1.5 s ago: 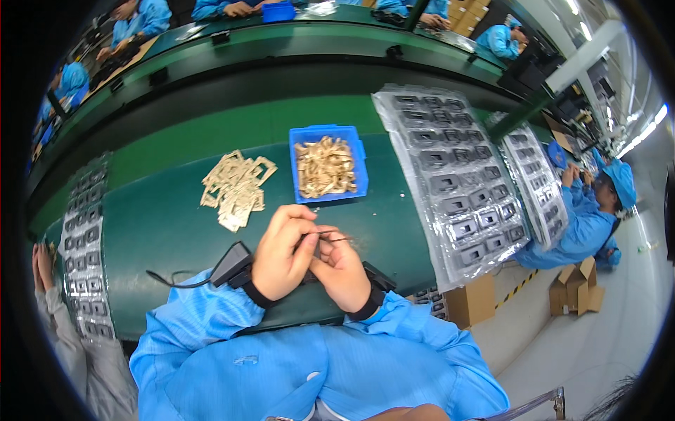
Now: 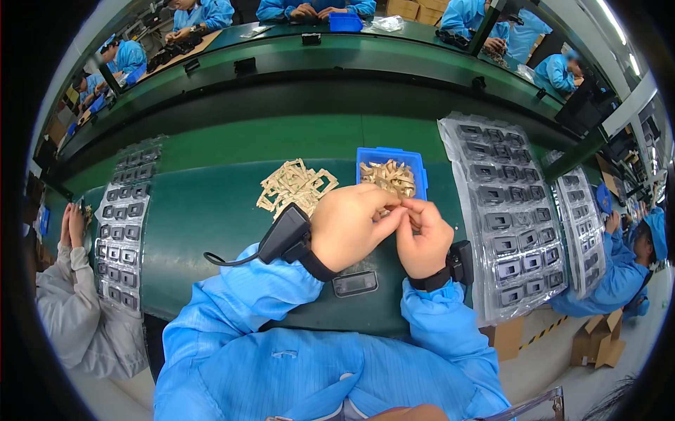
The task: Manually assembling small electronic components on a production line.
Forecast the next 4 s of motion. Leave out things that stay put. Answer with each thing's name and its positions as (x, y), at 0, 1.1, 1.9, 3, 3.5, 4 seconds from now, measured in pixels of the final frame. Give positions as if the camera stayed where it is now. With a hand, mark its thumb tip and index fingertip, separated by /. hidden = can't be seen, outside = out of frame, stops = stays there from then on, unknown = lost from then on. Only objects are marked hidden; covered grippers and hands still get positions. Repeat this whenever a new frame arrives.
adhesive gasket frame: (394, 208) (398, 190) (395, 202) (403, 198) (366, 273) (387, 263)
left hand: (395, 212)/(393, 202) (379, 184)/(376, 177) (386, 211)/(391, 197) (389, 190)/(391, 187) (351, 287)/(348, 284) (355, 304)/(353, 268)
right hand: (400, 210)/(405, 193) (412, 204)/(415, 198) (397, 213)/(398, 202) (415, 204)/(421, 200) (386, 295)/(383, 264) (392, 285)/(400, 267)

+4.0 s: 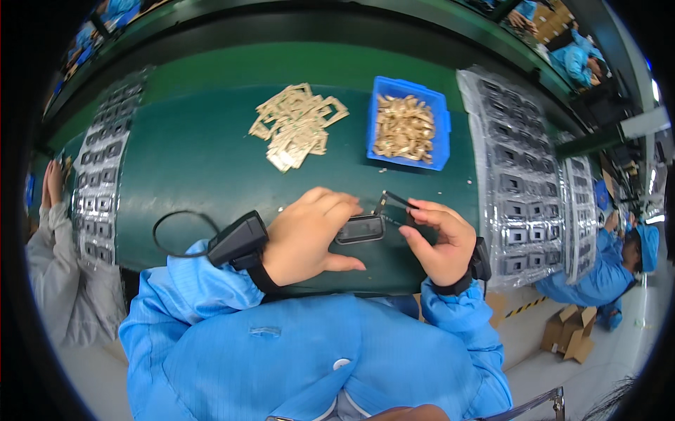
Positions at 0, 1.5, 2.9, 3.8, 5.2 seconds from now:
adhesive gasket frame: (397, 209) (349, 226) (354, 227) (352, 228) (359, 223)
left hand: (357, 254)/(359, 211) (327, 249)/(338, 205) (328, 242)/(342, 221) (324, 245)/(334, 235) (359, 210)/(366, 199)
right hand: (400, 235)/(411, 216) (369, 241)/(369, 218) (372, 241)/(371, 219) (368, 244)/(366, 220) (374, 212)/(381, 216)

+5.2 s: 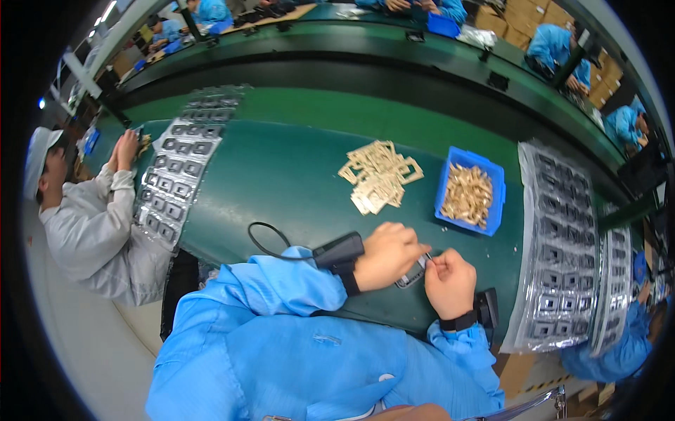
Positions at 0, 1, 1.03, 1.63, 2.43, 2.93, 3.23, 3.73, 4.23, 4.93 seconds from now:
black plastic housing: (413, 272) (463, 192) (464, 195) (470, 193) (474, 192) (473, 199) (501, 194) (477, 204) (482, 212) (474, 222)
left hand: (417, 259)/(425, 251) (462, 189)/(462, 184) (465, 189)/(465, 184) (466, 178)/(467, 174) (467, 175)/(464, 169) (472, 178)/(470, 177) (462, 170)/(460, 165) (479, 199)/(490, 182) (472, 205)/(481, 196) (475, 215)/(463, 208)
right hand: (429, 263)/(435, 267) (475, 199)/(475, 190) (477, 194)/(477, 188) (467, 212)/(480, 187) (470, 211)/(486, 185) (467, 221)/(480, 196) (500, 204)/(508, 188) (487, 208)/(485, 197) (484, 214)/(487, 202) (475, 213)/(474, 189)

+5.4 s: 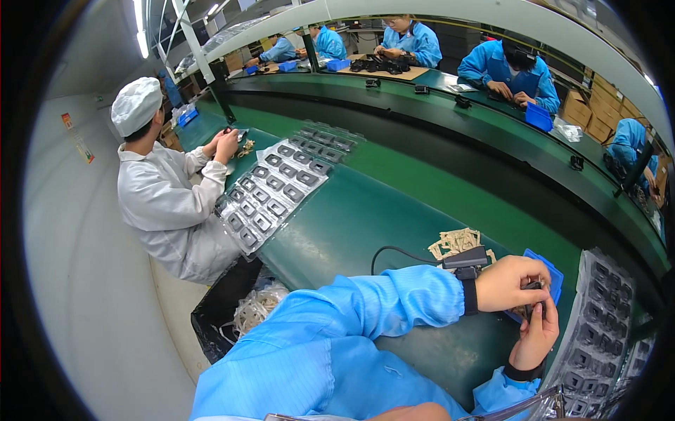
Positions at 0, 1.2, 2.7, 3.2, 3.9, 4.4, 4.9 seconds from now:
black plastic housing: (534, 295) (540, 287) (536, 309) (533, 310) (565, 399) (597, 362) hidden
left hand: (542, 296)/(542, 284) (528, 304)/(532, 294) (534, 297)/(543, 294) (530, 300)/(529, 295) (495, 371)/(500, 367) (483, 383)/(496, 377) (481, 387)/(493, 379)
right hand: (540, 304)/(544, 289) (527, 310)/(546, 288) (545, 310)/(547, 302) (558, 309)/(546, 300) (573, 399)/(585, 400) (601, 360)/(604, 360) (587, 384)/(597, 387)

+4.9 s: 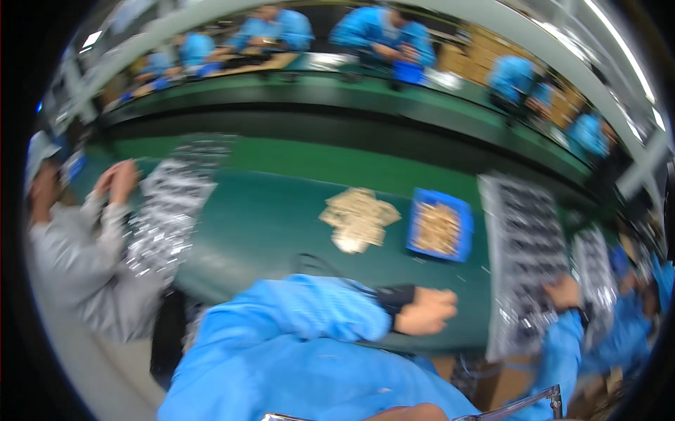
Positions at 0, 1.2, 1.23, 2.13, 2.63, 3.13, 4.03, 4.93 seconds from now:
adhesive gasket frame: hidden hidden hidden (392, 221) (450, 217) (452, 214) (447, 219) (442, 223)
left hand: (438, 326)/(445, 314) (367, 240)/(354, 228) (366, 239)/(354, 229) (384, 220)/(380, 217) (444, 213)/(439, 208) (447, 229)/(448, 230) (430, 222)/(426, 214) (430, 228)/(437, 219)
right hand: (544, 287)/(557, 286) (404, 297)/(413, 291) (404, 299)/(413, 292) (414, 238)/(414, 227) (463, 225)/(463, 218) (452, 235)/(455, 225) (461, 227)/(462, 226) (438, 230)/(432, 228)

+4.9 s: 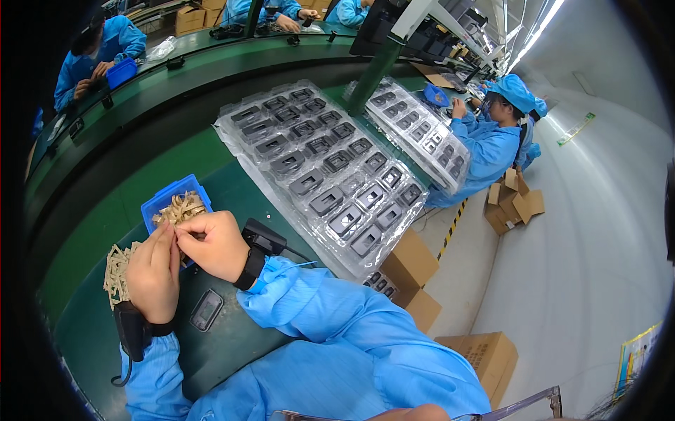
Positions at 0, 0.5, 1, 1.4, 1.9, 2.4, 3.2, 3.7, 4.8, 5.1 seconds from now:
adhesive gasket frame: (177, 224) (170, 228) (194, 217) (185, 215) (190, 282) (201, 307) (209, 309) stops
left hand: (170, 241)/(167, 228) (166, 245)/(160, 230) (158, 225)/(156, 220) (158, 218)/(169, 216) (186, 301)/(184, 295) (208, 332)/(187, 308) (215, 333)/(203, 312) (214, 334)/(201, 315) (189, 312)/(183, 301) (193, 306)/(187, 293)
right hand: (180, 234)/(176, 237) (172, 236)/(169, 237) (200, 209)/(198, 206) (196, 207)/(196, 197) (214, 294)/(198, 269) (224, 301)/(209, 289) (226, 305)/(212, 295) (226, 307)/(208, 295) (227, 293)/(219, 280) (224, 297)/(220, 279)

